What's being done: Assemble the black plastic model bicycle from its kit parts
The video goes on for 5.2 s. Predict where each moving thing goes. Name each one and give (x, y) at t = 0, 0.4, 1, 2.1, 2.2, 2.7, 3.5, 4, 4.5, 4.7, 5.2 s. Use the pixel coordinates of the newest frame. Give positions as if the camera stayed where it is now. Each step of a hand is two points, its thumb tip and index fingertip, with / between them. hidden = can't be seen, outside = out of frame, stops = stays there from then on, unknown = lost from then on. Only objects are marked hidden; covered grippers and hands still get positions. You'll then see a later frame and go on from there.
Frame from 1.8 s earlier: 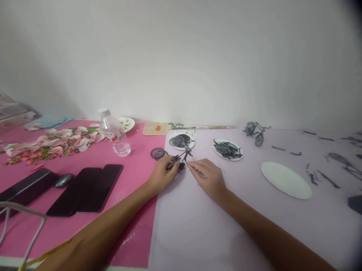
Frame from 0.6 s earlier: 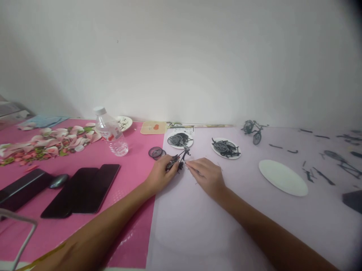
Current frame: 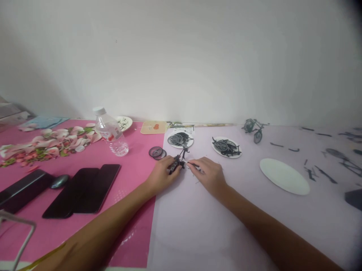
right hand: (190, 165)/(189, 163) (192, 163)/(198, 174) (191, 166)/(193, 167) (193, 168)/(194, 169) stops

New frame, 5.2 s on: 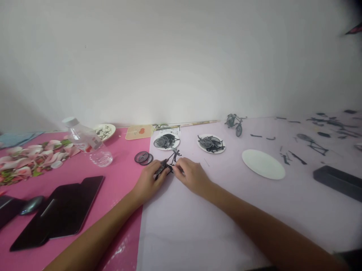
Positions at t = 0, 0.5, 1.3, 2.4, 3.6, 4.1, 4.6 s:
black model bicycle frame: (166, 163) (166, 163) (166, 163) (161, 161) stops
small dark screwdriver: (180, 169) (179, 168) (179, 169) (206, 147) (202, 154) hidden hidden
left hand: (167, 169)/(166, 173) (167, 170)/(166, 172) (167, 169)/(165, 173) (164, 164)/(163, 166) (162, 162)/(160, 157) stops
right hand: (176, 167)/(179, 171) (175, 166)/(179, 171) (175, 168)/(177, 169) (198, 146)/(198, 148) (201, 155)/(196, 158) (198, 162)/(199, 165) (199, 159)/(202, 164)

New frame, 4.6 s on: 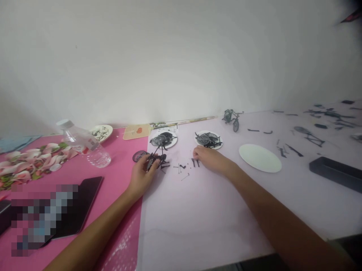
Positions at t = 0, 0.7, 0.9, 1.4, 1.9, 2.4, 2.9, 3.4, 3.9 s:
black model bicycle frame: (157, 157) (157, 157) (157, 157) (156, 157) (157, 158) (157, 158) (158, 145) (169, 150) (167, 153)
left hand: (159, 160)/(158, 156) (159, 160)/(158, 156) (159, 160)/(158, 156) (159, 160)/(157, 156) (159, 160)/(158, 156) (159, 159)/(158, 156) (157, 147)/(156, 146) (173, 156)/(168, 151) (170, 157)/(172, 157)
right hand: (197, 156)/(200, 160) (199, 154)/(201, 158) (199, 153)/(201, 158) (197, 166)/(196, 159) (197, 168)/(197, 160) (184, 168)/(186, 167) (181, 165)/(181, 163) (177, 157)/(178, 156) (174, 160)/(176, 156)

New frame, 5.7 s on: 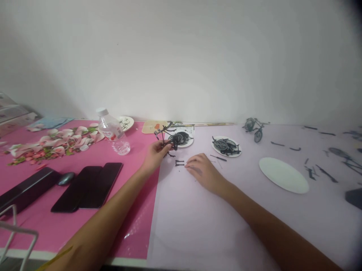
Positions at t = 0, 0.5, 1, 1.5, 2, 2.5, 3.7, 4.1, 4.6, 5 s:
black model bicycle frame: (169, 140) (169, 141) (168, 139) (168, 139) (168, 140) (166, 140) (168, 141) (172, 145) (183, 154) (186, 156)
black U-shaped kit part: (180, 163) (180, 163) (183, 165) (184, 166) (182, 169) stops
left hand: (173, 144)/(172, 143) (174, 145)/(172, 143) (171, 144)/(170, 142) (171, 144)/(170, 142) (171, 145)/(170, 142) (169, 144)/(168, 142) (171, 146)/(169, 142) (175, 150)/(174, 147) (186, 158)/(186, 155) (188, 161)/(188, 157)
right hand: (188, 167)/(186, 168) (186, 171)/(180, 172) (188, 168)/(184, 170) (189, 165)/(183, 165) (186, 169)/(181, 171) (199, 159)/(193, 159) (221, 146)/(216, 143) (207, 154)/(207, 158) (193, 166)/(194, 160) (191, 166)/(204, 170)

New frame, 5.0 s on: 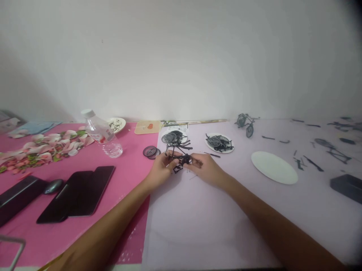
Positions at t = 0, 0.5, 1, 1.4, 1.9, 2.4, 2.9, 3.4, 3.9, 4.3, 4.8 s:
black model bicycle frame: (179, 155) (172, 153) (165, 145) (164, 144) (165, 145) (167, 146) (166, 146) (165, 145) stops
tiny black kit piece: (195, 159) (195, 159) (195, 159) (195, 159) (195, 159) (195, 159) (195, 159) (195, 159) (195, 159) (194, 158) (201, 146)
left hand: (181, 159)/(181, 155) (175, 153)/(174, 149) (167, 147)/(166, 145) (165, 147)/(164, 144) (166, 148)/(165, 145) (167, 149)/(166, 146) (167, 149)/(167, 146) (166, 148)/(166, 145) (169, 148)/(167, 145) (170, 150)/(168, 144) (167, 148)/(165, 143)
right hand: (184, 165)/(197, 167) (193, 159)/(190, 154) (214, 144)/(208, 146) (209, 157)/(210, 159) (210, 155)/(210, 159) (209, 162)/(210, 164) (215, 157)/(216, 159) (212, 158)/(213, 161) (209, 156)/(211, 159) (196, 159)/(196, 158) (202, 149)/(202, 150)

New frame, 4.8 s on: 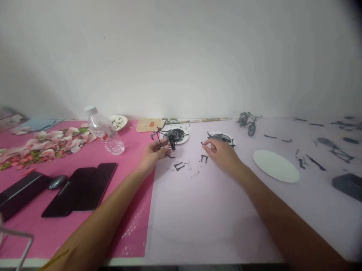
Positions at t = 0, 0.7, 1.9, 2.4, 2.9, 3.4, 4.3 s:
black model bicycle frame: (167, 140) (167, 140) (167, 140) (167, 140) (168, 141) (171, 142) (177, 151)
tiny black kit piece: (203, 144) (199, 154) (199, 154) hidden hidden hidden hidden
left hand: (170, 146)/(167, 141) (169, 145)/(167, 140) (170, 146)/(167, 141) (170, 146)/(167, 141) (172, 147)/(169, 142) (175, 148)/(171, 144) (184, 154)/(179, 149)
right hand: (204, 147)/(204, 148) (211, 148)/(211, 150) (207, 152)/(208, 154) (190, 170)/(189, 160) (190, 169)/(190, 162) (188, 164)/(189, 163) (185, 164)/(183, 166)

